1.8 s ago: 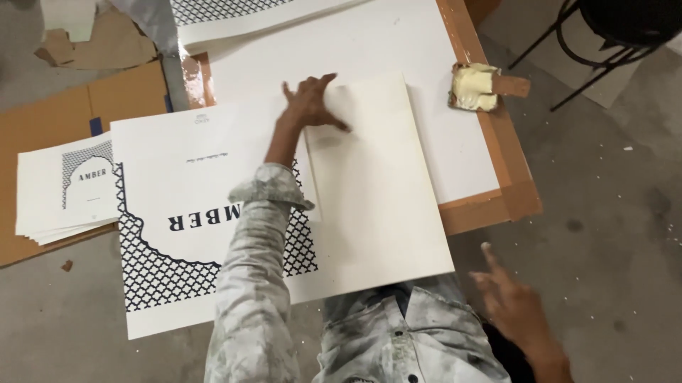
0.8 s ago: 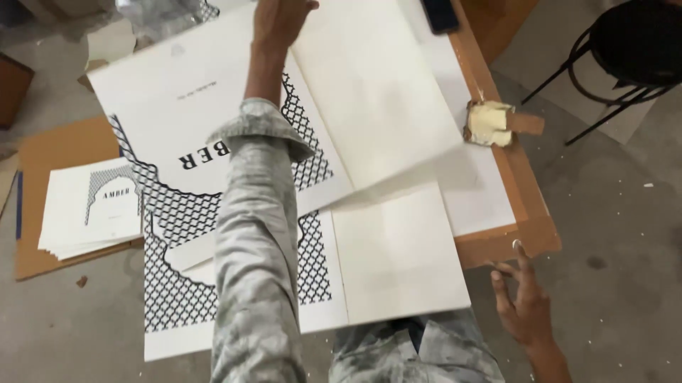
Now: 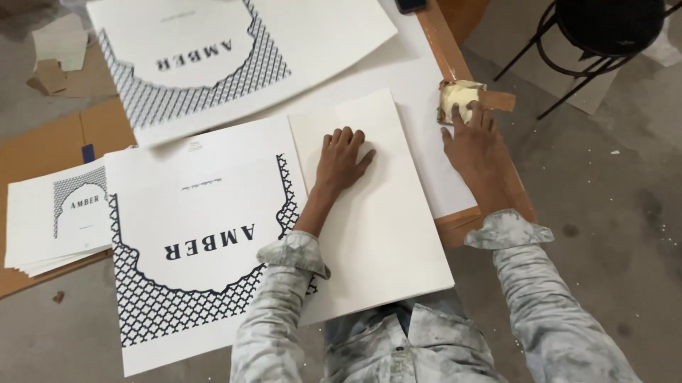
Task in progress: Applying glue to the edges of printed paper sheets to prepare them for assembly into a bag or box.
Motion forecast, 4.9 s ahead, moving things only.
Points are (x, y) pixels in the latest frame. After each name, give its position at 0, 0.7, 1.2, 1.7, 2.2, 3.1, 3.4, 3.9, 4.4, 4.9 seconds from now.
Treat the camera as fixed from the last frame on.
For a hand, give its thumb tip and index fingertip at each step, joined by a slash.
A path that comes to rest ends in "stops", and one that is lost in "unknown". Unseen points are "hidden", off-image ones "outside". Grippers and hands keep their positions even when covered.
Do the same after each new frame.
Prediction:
left hand: (372, 152)/(360, 140) (361, 140)/(346, 128) (362, 142)/(341, 116) stops
right hand: (443, 132)/(456, 108) (448, 121)/(457, 115) (440, 139)/(437, 122) (394, 117)/(398, 91) (399, 113)/(388, 97) (417, 162)/(403, 144) (426, 183)/(410, 164) (447, 161)/(444, 140) (444, 143)/(447, 125) (445, 136)/(451, 125)

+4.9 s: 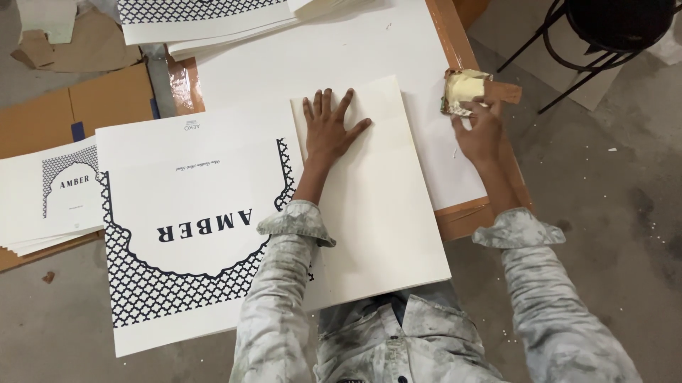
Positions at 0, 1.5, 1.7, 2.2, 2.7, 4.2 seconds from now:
right hand: (454, 116)/(460, 105) (434, 171)/(415, 150) (442, 199)/(420, 174) (456, 238)/(437, 216) (457, 131)/(471, 107) (427, 172)/(416, 156)

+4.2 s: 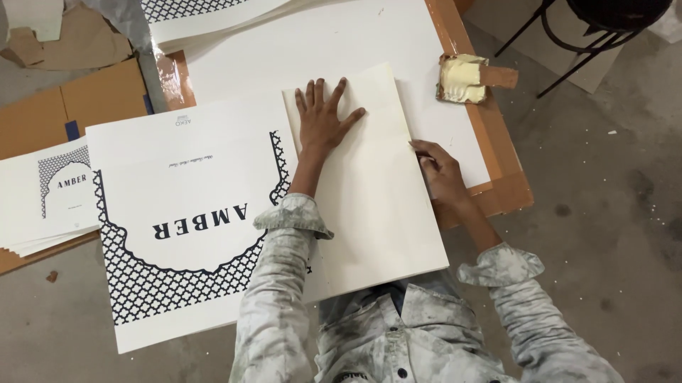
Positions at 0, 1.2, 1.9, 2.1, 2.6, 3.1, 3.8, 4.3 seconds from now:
right hand: (423, 159)/(412, 144) (462, 268)/(446, 250) (466, 219)/(464, 204) (430, 181)/(434, 153) (408, 97)/(396, 71) (408, 93)/(383, 74) (436, 208)/(417, 187) (475, 282)/(438, 268)

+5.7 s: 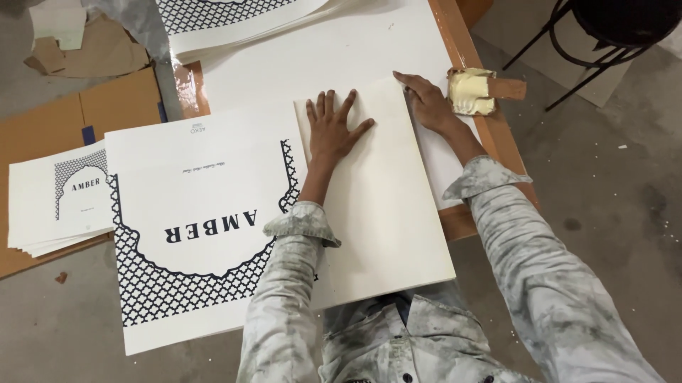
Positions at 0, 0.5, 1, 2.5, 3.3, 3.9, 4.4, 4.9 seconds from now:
white AMBER printed sheet: (273, 210) (273, 210) (273, 210) (273, 210) (277, 210) (289, 192) (288, 200) (260, 52)
left hand: (373, 122)/(351, 90) (376, 122)/(354, 90) (375, 120)/(355, 87) (374, 119)/(353, 88) (351, 129)/(337, 71) (320, 136)/(311, 72) (330, 136)/(307, 71) (348, 45)/outside
right hand: (411, 90)/(395, 71) (431, 137)/(406, 118) (483, 264)/(446, 246) (404, 131)/(425, 94) (494, 279)/(514, 242) (473, 246)/(496, 212) (479, 243)/(507, 209) (476, 241)/(504, 209)

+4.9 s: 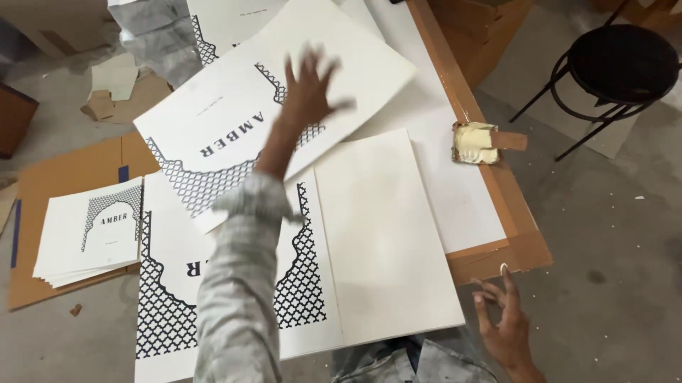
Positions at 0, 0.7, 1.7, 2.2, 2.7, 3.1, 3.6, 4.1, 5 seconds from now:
white AMBER printed sheet: (272, 112) (272, 103) (231, 102) stops
left hand: (353, 105)/(335, 59) (318, 153)/(307, 130) (169, 264)/(147, 258) (175, 266)/(129, 246) (173, 267)/(130, 246) (165, 270)/(153, 265) (168, 271)/(172, 288) (171, 277)/(172, 285) (358, 172)/(341, 130)
right hand: (478, 297)/(506, 265) (472, 286)/(499, 254) (402, 264)/(435, 224) (399, 274)/(437, 234) (398, 281)/(439, 236) (395, 279)/(441, 232) (399, 284)/(440, 232) (411, 271)/(449, 214) (407, 313)/(414, 220)

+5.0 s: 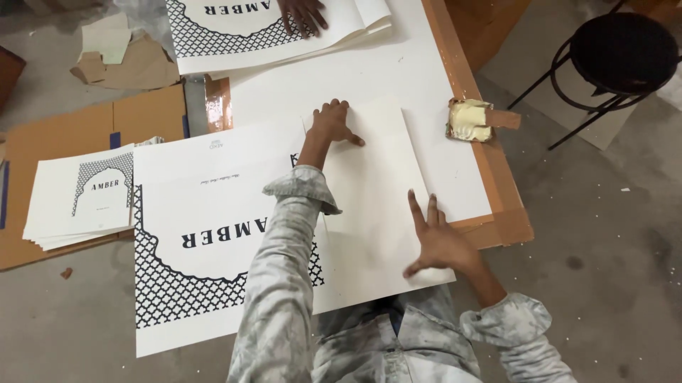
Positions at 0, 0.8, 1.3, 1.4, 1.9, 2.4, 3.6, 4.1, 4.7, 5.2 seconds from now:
left hand: (361, 147)/(346, 106) (364, 141)/(349, 109) (369, 139)/(351, 110) (370, 139)/(351, 113) (364, 139)/(348, 110) (356, 136)/(339, 119) (357, 135)/(353, 118) (358, 137)/(357, 115) (358, 137)/(356, 118) (365, 148)/(362, 121)
right hand: (404, 275)/(414, 189) (415, 296)/(410, 213) (418, 289)/(413, 214) (418, 291)/(411, 212) (359, 316)/(354, 250) (342, 311)/(344, 253) (460, 152)/(468, 138) (465, 151)/(471, 142) (469, 156)/(474, 146) (473, 143)/(470, 129)

